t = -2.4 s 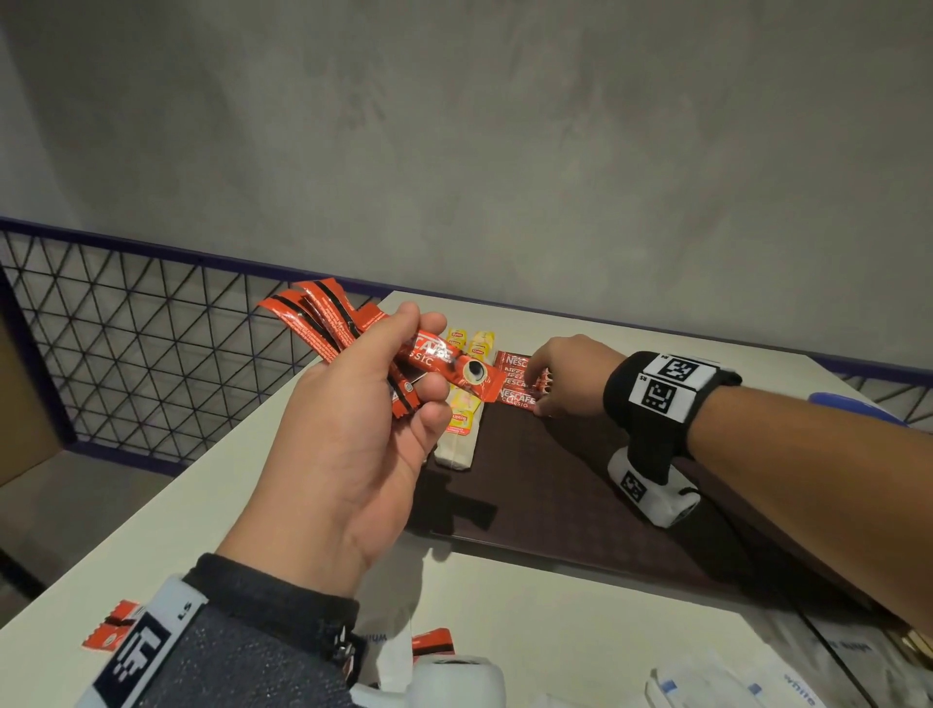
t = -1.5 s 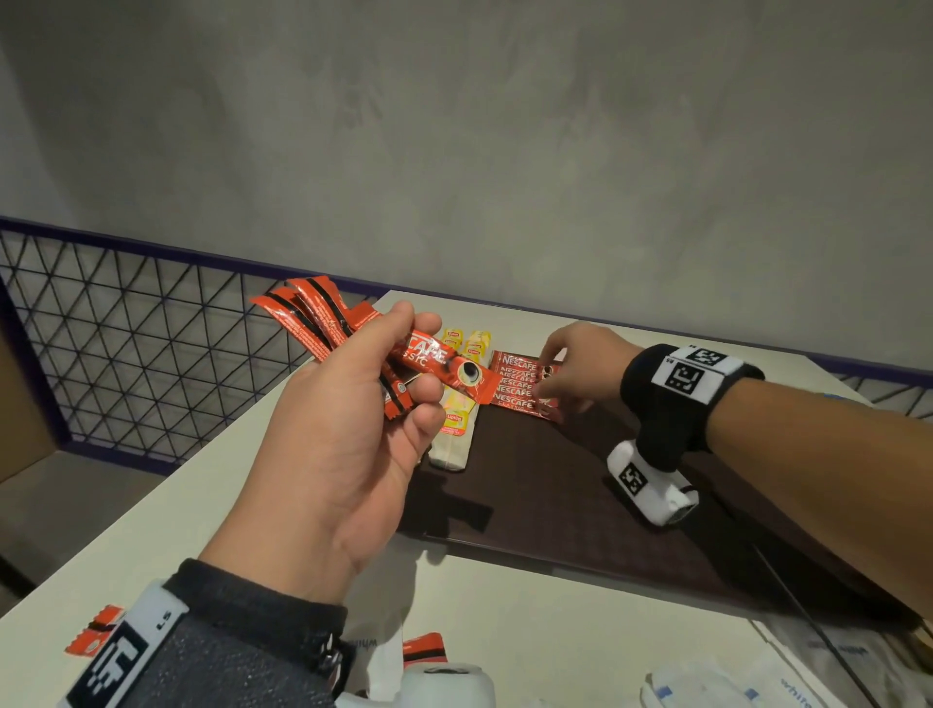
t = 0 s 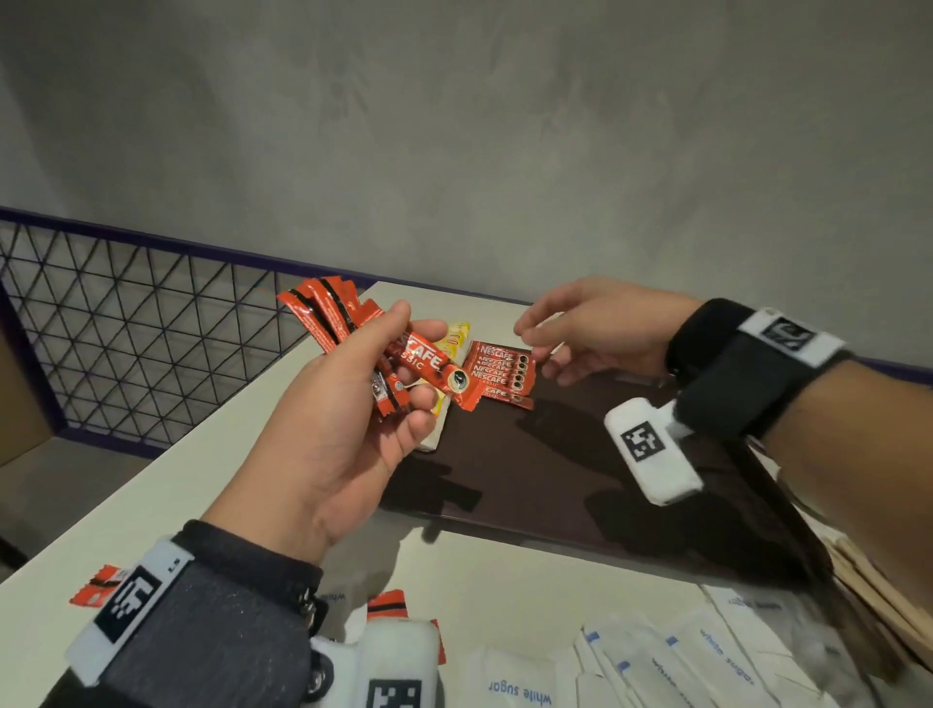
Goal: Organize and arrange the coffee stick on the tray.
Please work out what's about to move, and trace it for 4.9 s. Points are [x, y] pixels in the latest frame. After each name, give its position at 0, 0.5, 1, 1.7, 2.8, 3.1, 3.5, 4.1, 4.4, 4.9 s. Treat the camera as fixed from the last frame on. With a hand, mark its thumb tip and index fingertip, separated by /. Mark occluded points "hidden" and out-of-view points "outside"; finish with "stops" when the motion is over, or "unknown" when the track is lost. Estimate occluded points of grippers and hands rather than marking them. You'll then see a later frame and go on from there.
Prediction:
bunch of red Nescafe coffee sticks: [338, 328] [316, 328] [316, 330] [321, 328] [317, 327] [320, 324] [379, 336] [397, 328] [445, 344] [416, 345]
pair of red Nescafe coffee sticks: [426, 362] [402, 357] [403, 354] [408, 356] [405, 354] [409, 351] [474, 363] [564, 305] [557, 341] [536, 370]
left hand: [409, 304]/[454, 331] [386, 307]/[423, 329] [385, 308]/[423, 331] [389, 308]/[426, 331] [383, 307]/[423, 331] [392, 313]/[428, 332] [468, 334]/[490, 361] [422, 334]/[437, 347] [519, 385]/[528, 400] [525, 357]/[486, 379]
right hand: [526, 343]/[521, 340] [502, 402]/[526, 392] [526, 412]/[531, 393] [515, 399]/[513, 376] [505, 386]/[498, 370] [505, 374]/[501, 358] [459, 322]/[450, 360] [589, 324]/[592, 320] [559, 299]/[571, 353] [546, 375]/[555, 387]

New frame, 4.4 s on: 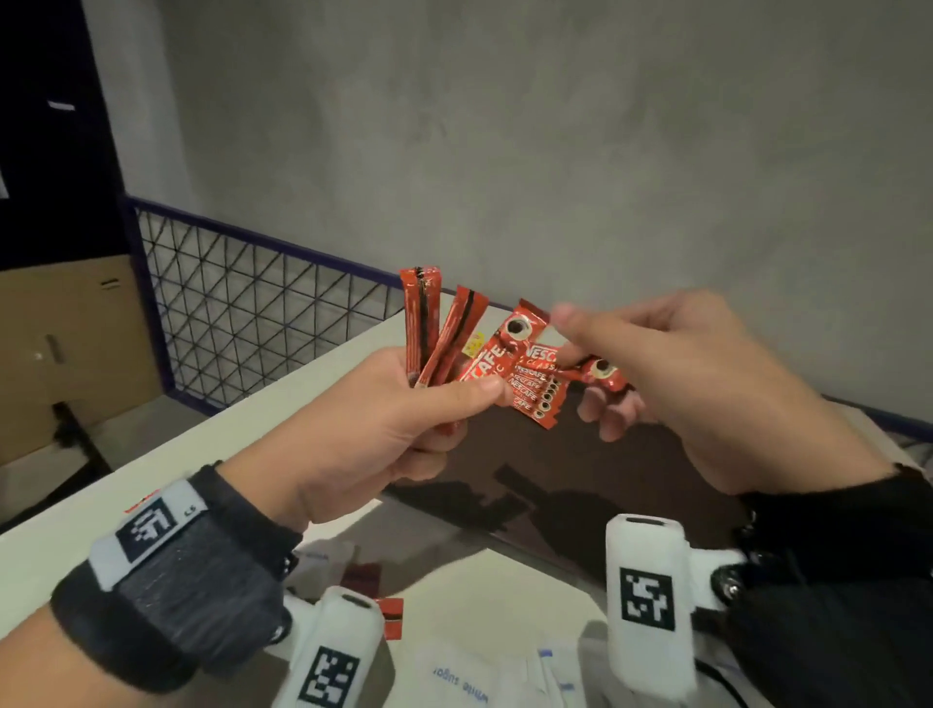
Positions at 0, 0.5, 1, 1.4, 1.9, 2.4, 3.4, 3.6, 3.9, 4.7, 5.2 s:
bunch of red Nescafe coffee sticks: [434, 343] [409, 341] [399, 333] [394, 331] [388, 323] [392, 327] [369, 304] [347, 298] [356, 303] stops
pair of red Nescafe coffee sticks: [542, 355] [518, 379] [498, 367] [492, 355] [496, 344] [496, 354] [536, 327] [537, 386] [529, 408] [519, 411] [521, 412]
left hand: [500, 391]/[502, 404] [506, 365]/[470, 381] [491, 360]/[457, 376] [480, 354]/[440, 378] [477, 349]/[432, 375] [481, 357]/[448, 389] [439, 318]/[452, 335] [416, 306]/[440, 321] [424, 310]/[441, 330] [416, 312]/[429, 333] [417, 317]/[429, 342]
right hand: [549, 316]/[562, 369] [529, 386]/[537, 399] [523, 380]/[517, 361] [535, 354]/[529, 352] [565, 345]/[540, 324] [542, 352]/[534, 339] [537, 336]/[542, 332] [545, 396]/[561, 391] [527, 417]/[549, 412] [528, 411]/[530, 403] [521, 396]/[520, 387]

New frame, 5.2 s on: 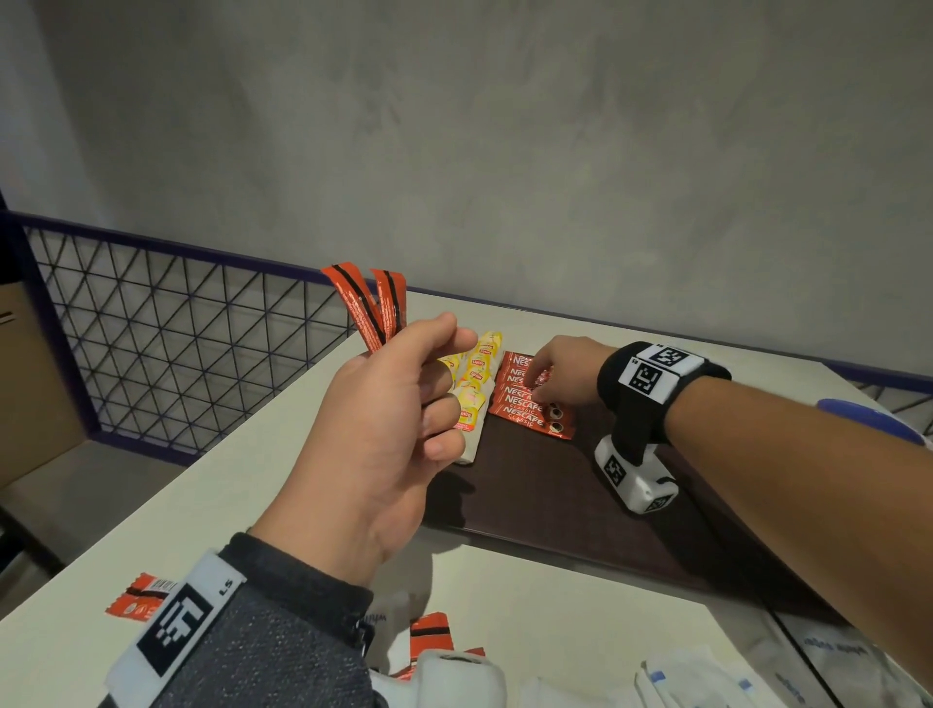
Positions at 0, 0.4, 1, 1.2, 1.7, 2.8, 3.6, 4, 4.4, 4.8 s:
bunch of red Nescafe coffee sticks: [375, 314] [377, 313] [376, 312] [377, 311] [377, 313] [373, 304] [566, 450] [594, 433] [590, 406] [607, 387]
left hand: [450, 320]/[471, 348] [451, 322]/[471, 348] [450, 319]/[471, 345] [452, 318]/[470, 345] [453, 322]/[473, 348] [435, 302]/[463, 340] [579, 360]/[610, 512] [576, 407]/[599, 459] [557, 398]/[564, 385] [561, 395]/[573, 361]
right hand: [531, 392]/[525, 382] [531, 393]/[530, 384] [521, 408]/[523, 388] [525, 426]/[522, 405] [526, 420]/[520, 392] [526, 414]/[519, 395] [610, 423]/[604, 425] [656, 362]/[620, 415] [628, 388]/[619, 380] [642, 385]/[625, 362]

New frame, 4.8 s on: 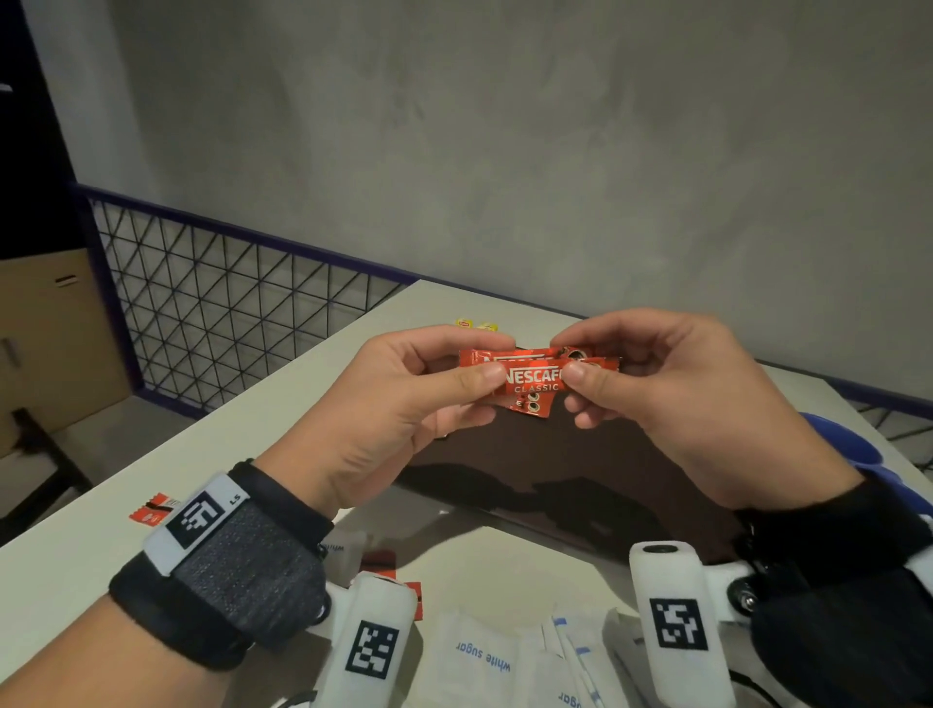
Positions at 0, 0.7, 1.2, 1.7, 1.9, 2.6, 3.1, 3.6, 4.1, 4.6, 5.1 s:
bunch of red Nescafe coffee sticks: [536, 374] [524, 372] [519, 368] [513, 369] [537, 371] [505, 404] [509, 406] [515, 406] [510, 408] [493, 407] [505, 407]
pair of red Nescafe coffee sticks: [391, 580] [391, 580] [391, 580] [391, 580] [391, 580] [391, 580] [391, 580] [391, 580] [391, 580] [391, 580] [347, 582]
left hand: [493, 376]/[511, 349] [493, 384]/[499, 340] [493, 373]/[491, 327] [463, 350]/[450, 311] [418, 324]/[402, 297] [422, 334]/[415, 311] [425, 330]/[421, 313] [426, 333]/[424, 318] [427, 331]/[427, 316] [422, 326]/[419, 318] [335, 373]/[337, 376]
right hand: [569, 375]/[555, 353] [551, 371]/[539, 358] [561, 344]/[535, 347] [507, 378]/[516, 363] [532, 381]/[542, 376] [508, 415]/[512, 407] [510, 416]/[517, 397] [519, 394]/[516, 392] [509, 420]/[517, 412] [493, 409]/[502, 407] [353, 620]/[378, 545]

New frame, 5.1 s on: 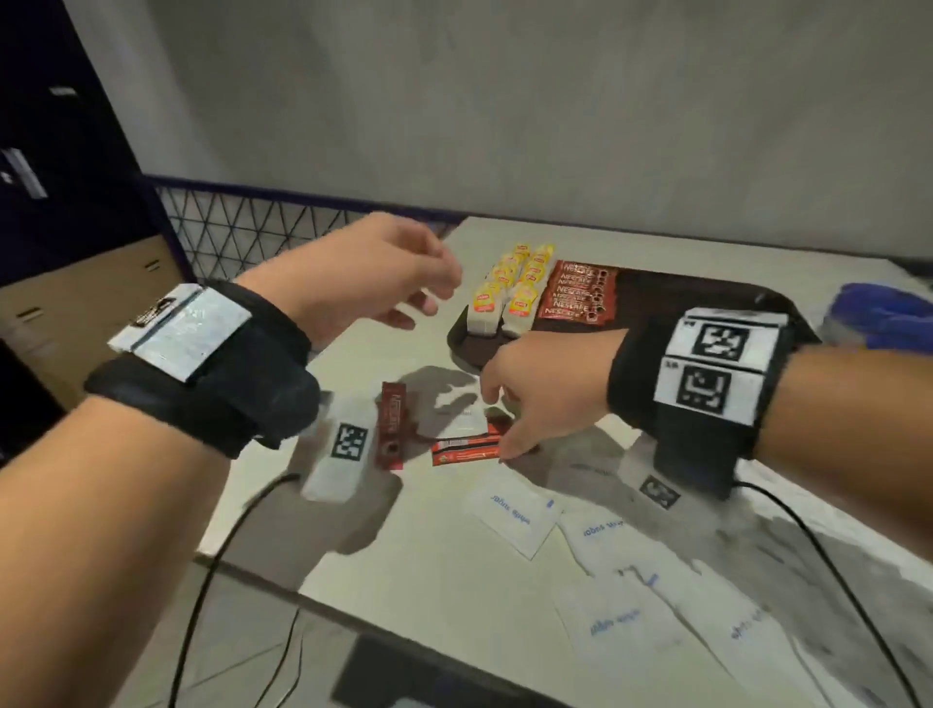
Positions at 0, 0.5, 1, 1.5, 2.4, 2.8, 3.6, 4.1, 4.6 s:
pair of red Nescafe coffee sticks: [472, 445] [480, 432] [552, 398] outside [759, 526] [803, 553] [763, 603] [759, 601] [593, 382]
red Nescafe coffee stick: hidden hidden hidden hidden [685, 570] [689, 563] [645, 542] [644, 568] [428, 446]
red Nescafe coffee stick: [391, 425] [408, 440] [426, 456] [458, 465] outside outside outside hidden hidden
left hand: [458, 274]/[458, 277] [412, 436]/[393, 426] [404, 468]/[384, 470] [437, 456]/[422, 465] [721, 606]/[745, 532] [753, 559]/[750, 602] [741, 558]/[711, 559] [754, 573]/[735, 584] [479, 423]/[491, 454]
right hand: [493, 453]/[496, 410] [498, 456]/[520, 440] [604, 390]/[619, 411] outside [795, 561]/[755, 590] [826, 572]/[799, 632] [890, 661]/[865, 565] [785, 652]/[794, 618] [602, 385]/[600, 377]

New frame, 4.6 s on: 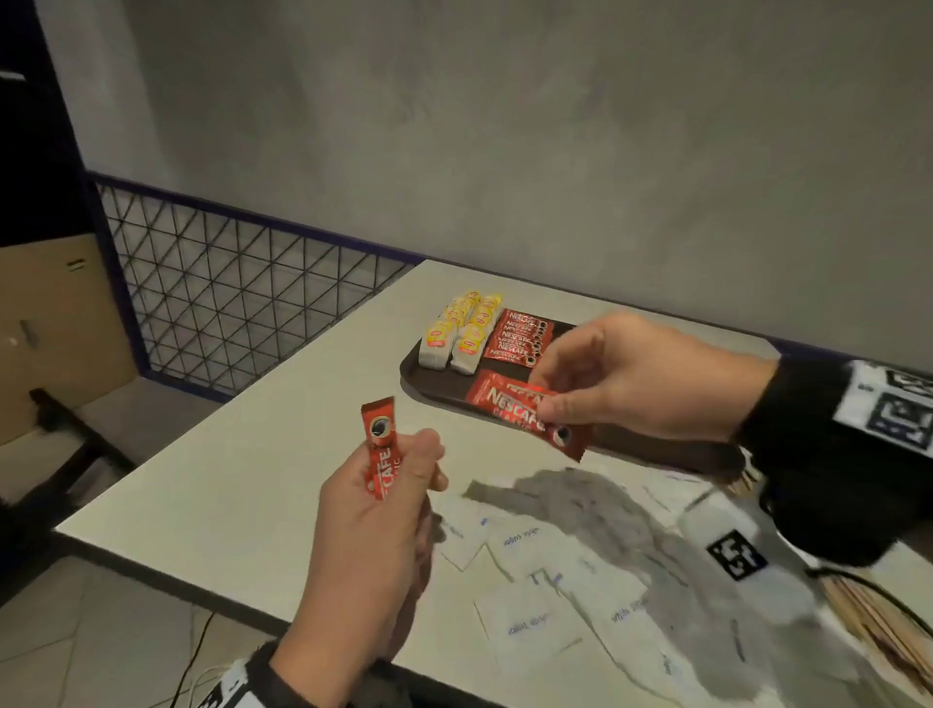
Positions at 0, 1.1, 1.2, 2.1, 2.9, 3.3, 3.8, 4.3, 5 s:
pair of red Nescafe coffee sticks: [528, 412] [515, 370] [514, 368] [512, 364] [531, 379] stops
red Nescafe coffee stick: [383, 455] [362, 452] [360, 452] [371, 489] [559, 604] [597, 647] [620, 589] [624, 569] [598, 579]
red Nescafe coffee stick: hidden hidden hidden hidden [463, 673] [478, 618] [512, 551] [575, 586] [588, 612]
right hand: [535, 414]/[534, 408] [518, 361]/[513, 354] [517, 360]/[511, 353] [508, 337]/[514, 336] [602, 577]/[599, 580] [652, 655]/[639, 642] [669, 639]/[656, 617] [665, 626]/[658, 593] [657, 616]/[658, 585]

